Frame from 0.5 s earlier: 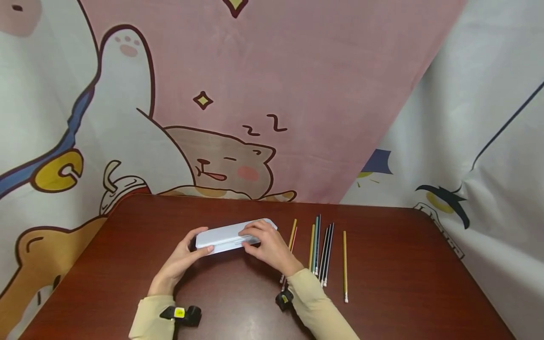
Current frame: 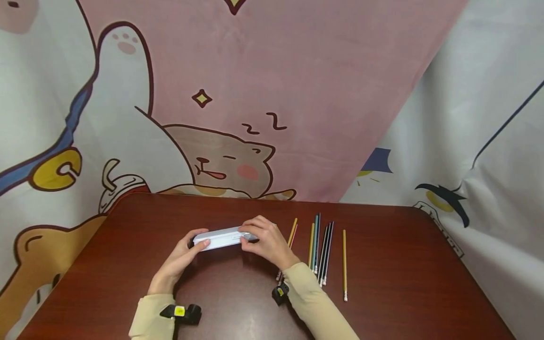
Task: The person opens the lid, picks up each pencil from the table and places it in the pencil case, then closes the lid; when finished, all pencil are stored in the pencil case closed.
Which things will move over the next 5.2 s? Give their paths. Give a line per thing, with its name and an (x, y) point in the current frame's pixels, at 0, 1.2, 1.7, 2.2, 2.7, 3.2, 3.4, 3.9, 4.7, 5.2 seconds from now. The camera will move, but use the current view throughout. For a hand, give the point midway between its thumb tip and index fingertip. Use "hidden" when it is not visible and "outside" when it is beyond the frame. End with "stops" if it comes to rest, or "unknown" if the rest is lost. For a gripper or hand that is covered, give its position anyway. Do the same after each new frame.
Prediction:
white hinged pencil case: (235, 237) (234, 237) (236, 236) (236, 231) (237, 227) (237, 228) (238, 228) (238, 226) (245, 221) (242, 220)
right hand: (246, 235) (268, 227) (271, 214) (269, 200) (268, 192) (270, 193) (273, 193) (301, 202) (355, 226) (355, 244)

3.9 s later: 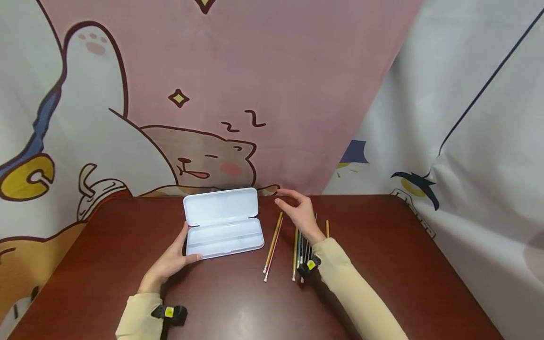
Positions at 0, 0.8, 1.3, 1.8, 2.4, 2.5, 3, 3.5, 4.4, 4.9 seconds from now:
yellow pencil: (327, 230) (327, 230) (327, 230) (322, 244) (318, 246) (317, 246) (313, 248) (300, 241) (268, 224) (250, 223)
right hand: (283, 196) (336, 216) (336, 234) (332, 242) (332, 245) (332, 245) (328, 247) (321, 242) (285, 227) (267, 224)

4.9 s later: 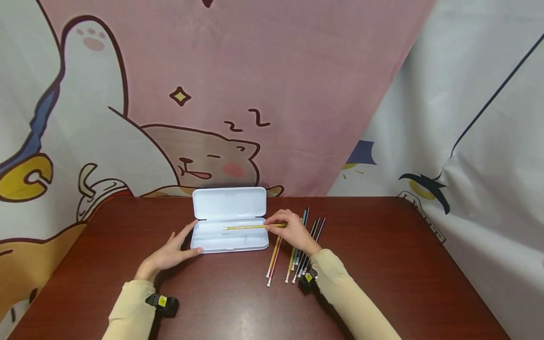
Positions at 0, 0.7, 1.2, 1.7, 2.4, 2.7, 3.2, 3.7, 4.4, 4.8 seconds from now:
yellow pencil: (253, 227) (233, 228) (229, 229) (228, 234) stops
right hand: (270, 227) (248, 226) (245, 227) (251, 224) (271, 222) (284, 224) (310, 221) (325, 224) (327, 230) (328, 235)

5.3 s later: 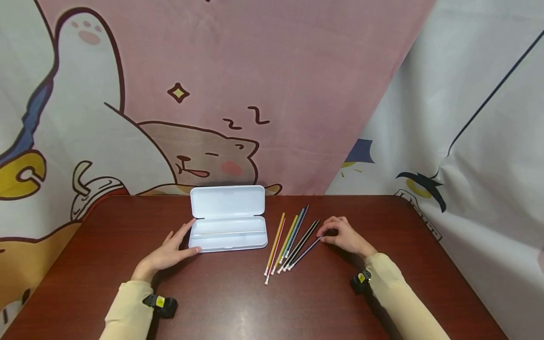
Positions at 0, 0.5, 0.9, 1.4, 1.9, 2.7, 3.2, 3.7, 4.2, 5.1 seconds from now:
dark blue pencil: (310, 248) (308, 250) (303, 248) (292, 242) (274, 236) (247, 225) (233, 227) (229, 231) stops
right hand: (325, 239) (323, 242) (320, 243) (312, 239) (295, 234) (267, 225) (252, 225) (248, 223) (256, 223) (289, 227)

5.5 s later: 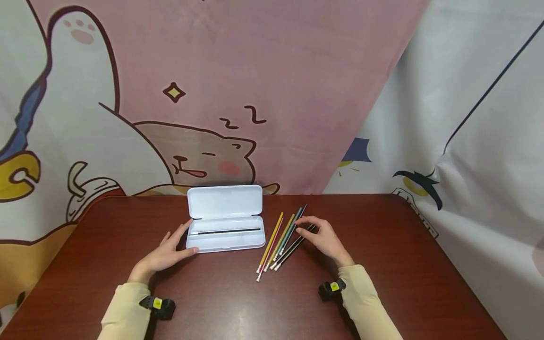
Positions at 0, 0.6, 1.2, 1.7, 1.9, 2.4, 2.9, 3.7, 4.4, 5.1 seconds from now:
black pencil: (296, 246) (296, 247) (303, 250) (300, 250) (300, 250) (293, 246) (281, 234) (257, 225) (232, 224) (227, 225)
right hand: (302, 227) (315, 230) (318, 236) (318, 240) (317, 241) (313, 240) (301, 232) (277, 224) (252, 222) (250, 222)

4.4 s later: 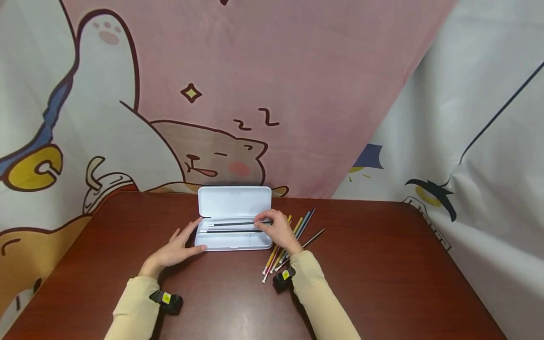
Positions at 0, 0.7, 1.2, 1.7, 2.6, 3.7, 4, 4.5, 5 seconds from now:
black pencil: (307, 244) (307, 244) (307, 244) (307, 244) (304, 249) (306, 250) (305, 251) (301, 245) (292, 242)
right hand: (260, 223) (258, 223) (271, 222) (295, 223) (319, 233) (320, 243) (321, 244) (317, 243) (309, 241)

